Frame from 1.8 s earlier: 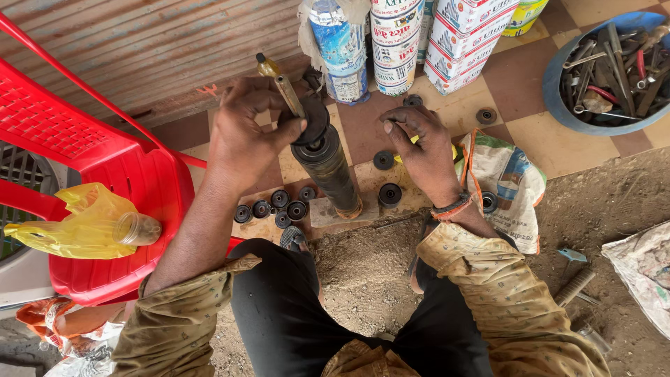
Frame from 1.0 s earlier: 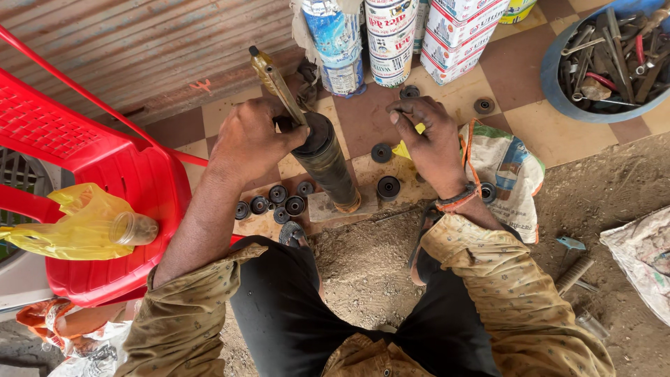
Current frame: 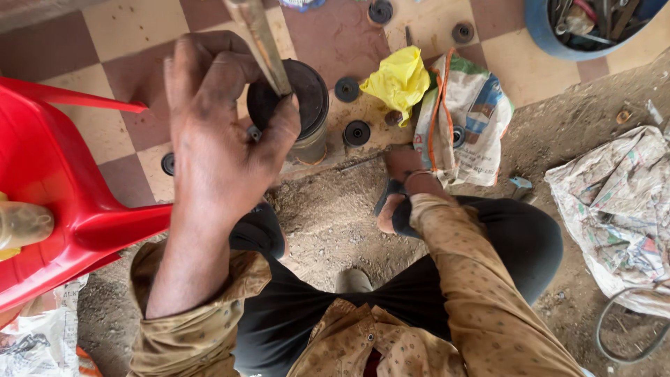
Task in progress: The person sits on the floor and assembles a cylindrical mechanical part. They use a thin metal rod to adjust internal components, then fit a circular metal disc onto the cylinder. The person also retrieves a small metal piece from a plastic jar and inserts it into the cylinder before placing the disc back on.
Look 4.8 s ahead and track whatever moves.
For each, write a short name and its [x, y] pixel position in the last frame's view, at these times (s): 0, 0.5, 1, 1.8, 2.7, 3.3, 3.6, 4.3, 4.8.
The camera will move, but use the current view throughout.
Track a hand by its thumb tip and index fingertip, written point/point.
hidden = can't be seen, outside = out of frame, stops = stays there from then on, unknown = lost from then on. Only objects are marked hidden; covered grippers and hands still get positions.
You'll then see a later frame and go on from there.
black circular disc: [287, 98] [278, 114] [279, 117] [284, 90] [275, 93] [268, 91] stops
thin metal rod: [362, 162] [366, 160] [386, 155] [346, 115] [330, 152] [327, 154] [325, 147] [330, 147] [336, 135]
left hand: [285, 106]/[268, 91] [279, 137]/[251, 121] [246, 150]/[226, 119] [288, 94]/[267, 71] [278, 99]/[260, 83] [270, 97]/[251, 82] [263, 96]/[242, 85] [271, 97]/[244, 80] [274, 94]/[250, 68]
right hand: [386, 159]/[384, 157] [356, 155]/[354, 166] [372, 150]/[366, 152] [342, 101]/[347, 117] [316, 135]/[313, 148] [312, 136]/[296, 140] [305, 138]/[290, 145] [310, 135]/[291, 138] [318, 127]/[314, 141]

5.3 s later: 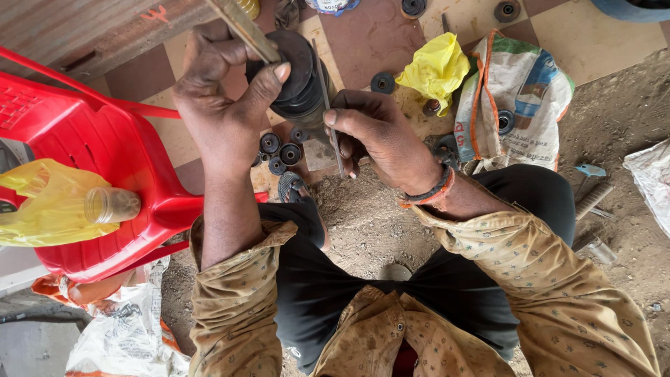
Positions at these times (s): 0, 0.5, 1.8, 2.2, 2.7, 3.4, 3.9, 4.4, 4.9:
black circular disc: [281, 65] [279, 58] [294, 75] [297, 76] [295, 76] [297, 78] [293, 78] [290, 78] [295, 77]
thin metal rod: [329, 110] [334, 106] [334, 107] [325, 122] [329, 105] [334, 96] [352, 81] [340, 91] [341, 96]
left hand: [288, 72]/[267, 57] [286, 65]/[265, 51] [296, 83]/[279, 68] [298, 84]/[282, 69] [298, 85]/[280, 70] [297, 85]/[281, 65] [304, 88]/[278, 65] [298, 83]/[282, 68] [302, 84]/[287, 72]
right hand: [335, 115]/[330, 129] [340, 113]/[342, 131] [338, 112]/[338, 130] [331, 121]/[327, 135] [335, 112]/[332, 128] [334, 105]/[332, 120] [356, 90]/[350, 106] [346, 103]/[344, 122] [347, 105]/[345, 123]

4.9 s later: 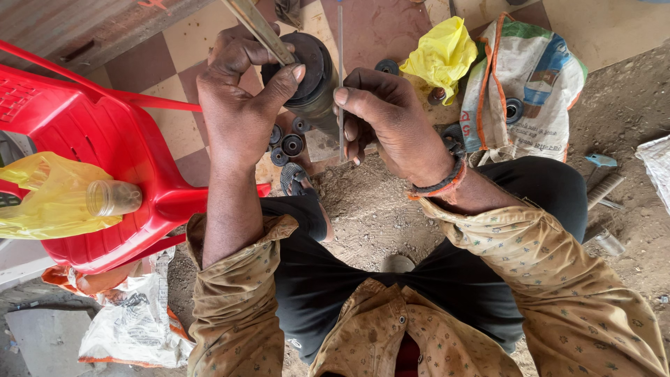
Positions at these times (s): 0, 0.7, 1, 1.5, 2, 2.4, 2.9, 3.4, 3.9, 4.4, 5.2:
black circular disc: [294, 66] [295, 67] [293, 67] [287, 70] [288, 69] [291, 69] [292, 69] [292, 69] [317, 61] [324, 60] [323, 61]
thin metal rod: [341, 86] [333, 95] [327, 104] [332, 100] [329, 104] [329, 105] [323, 119] [343, 84] [367, 89] [366, 86] [363, 82]
left hand: [301, 73]/[285, 62] [303, 74]/[284, 65] [300, 75]/[283, 67] [286, 77]/[270, 59] [284, 75]/[269, 62] [286, 75]/[272, 59] [287, 74]/[272, 65] [286, 74]/[273, 63] [313, 59]/[296, 45] [330, 61]/[309, 45] [329, 59]/[301, 51]
right hand: [347, 96]/[345, 114] [339, 105]/[332, 118] [332, 115]/[327, 129] [337, 112]/[325, 119] [334, 116]/[319, 121] [335, 115]/[321, 123] [328, 124]/[323, 136] [345, 100]/[344, 116] [384, 119]/[389, 106] [395, 85]/[388, 78] [382, 84]/[386, 79]

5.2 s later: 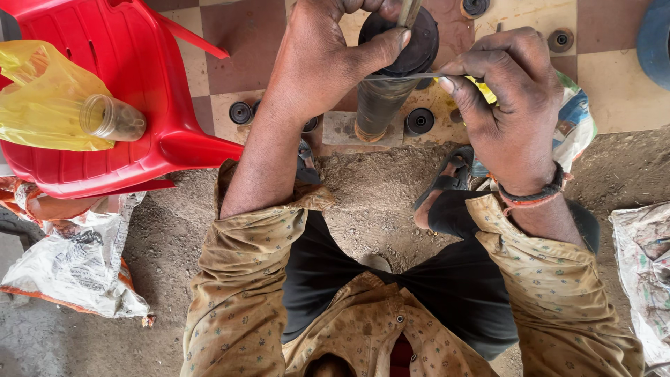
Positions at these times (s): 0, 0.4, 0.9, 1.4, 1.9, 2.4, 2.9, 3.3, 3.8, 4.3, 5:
black circular disc: [399, 40] [401, 39] [398, 35] [397, 37] [400, 37] [396, 40] [381, 34] stops
thin metal rod: [429, 75] [431, 75] [440, 68] [439, 70] [492, 59] [451, 65] [407, 72] [405, 72] [398, 77] [394, 85] [435, 64]
left hand: [405, 40]/[382, 22] [406, 38]/[388, 16] [400, 40]/[382, 12] [398, 41]/[384, 19] [397, 43]/outside [393, 33]/[382, 8] [362, 33]/[352, 15] [359, 31]/[352, 5] [358, 28]/[348, 1] [357, 33]/[350, 4] [354, 32]/[346, 14]
right hand: [446, 83]/[456, 79] [443, 83]/[454, 76] [453, 83]/[461, 72] [455, 84]/[462, 76] [513, 66]/[521, 58] [559, 37]/[551, 48] [410, 93]/[404, 96] [413, 94]/[402, 99] [404, 98]/[392, 100] [394, 104]/[382, 112] [437, 73]/[423, 73]

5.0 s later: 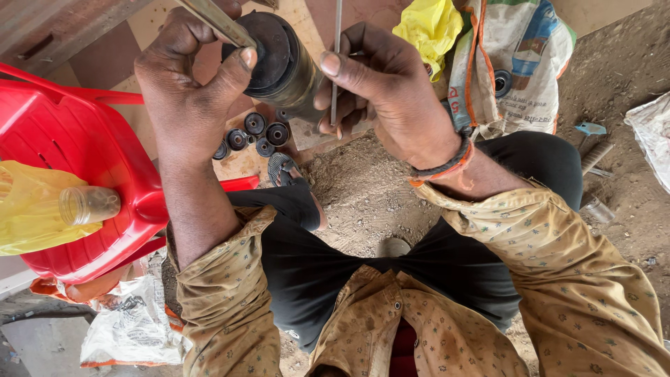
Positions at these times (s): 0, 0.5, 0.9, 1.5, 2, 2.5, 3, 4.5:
black circular disc: [258, 52] [258, 54] [234, 37] [234, 30] [258, 52] [263, 56] [263, 56] [272, 63]
thin metal rod: [336, 54] [349, 44] [349, 49] [354, 49] [369, 34] hidden hidden hidden
left hand: [251, 54]/[236, 40] [267, 64]/[243, 36] [235, 49]/[213, 36] [222, 42]/[190, 20] [258, 73]/[222, 20] [139, 67]/[126, 9] [160, 54]/[176, 69] [278, 111]/outside
right hand: [338, 65]/[332, 66] [350, 57]/[346, 59] [354, 55]/[345, 55] [359, 57]/[348, 50] [368, 43]/[365, 43] [415, 139]/[417, 137] [403, 121]/[413, 113] [292, 120]/[265, 11]

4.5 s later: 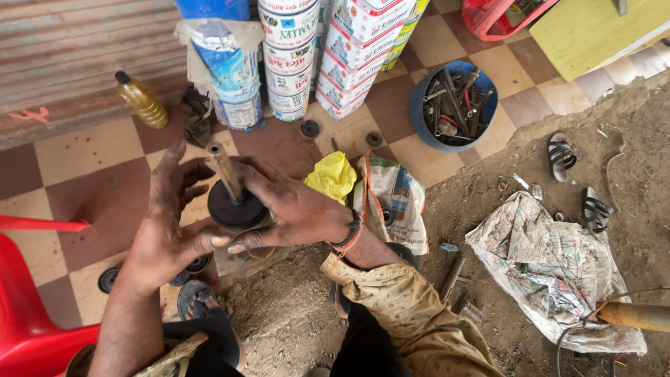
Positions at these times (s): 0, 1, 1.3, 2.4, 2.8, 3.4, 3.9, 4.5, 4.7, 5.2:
black circular disc: [237, 203] [241, 167] [235, 153] hidden hidden hidden hidden [509, 90] [544, 108] [510, 99]
dark metal cylinder with shaft: [251, 237] [247, 235] [249, 232] [266, 226] [268, 222] [266, 221] [267, 220] [246, 222] stops
left hand: [227, 240]/[178, 144] [289, 219]/[243, 136] [287, 223]/[241, 138] [218, 214]/[217, 191] [195, 217]/[193, 196] [188, 218]/[182, 207] [188, 215]/[189, 196] [178, 206]/[171, 184] [178, 204]/[167, 173] [191, 202]/[188, 174]
right hand: [238, 249]/[226, 164] [253, 193]/[277, 86] [256, 188]/[302, 60] [470, 134]/[443, 110] [473, 148]/[449, 126] [471, 151]/[449, 126] [473, 147]/[453, 119] [515, 124]/[503, 77] [551, 146]/[536, 90] [528, 130]/[504, 75]

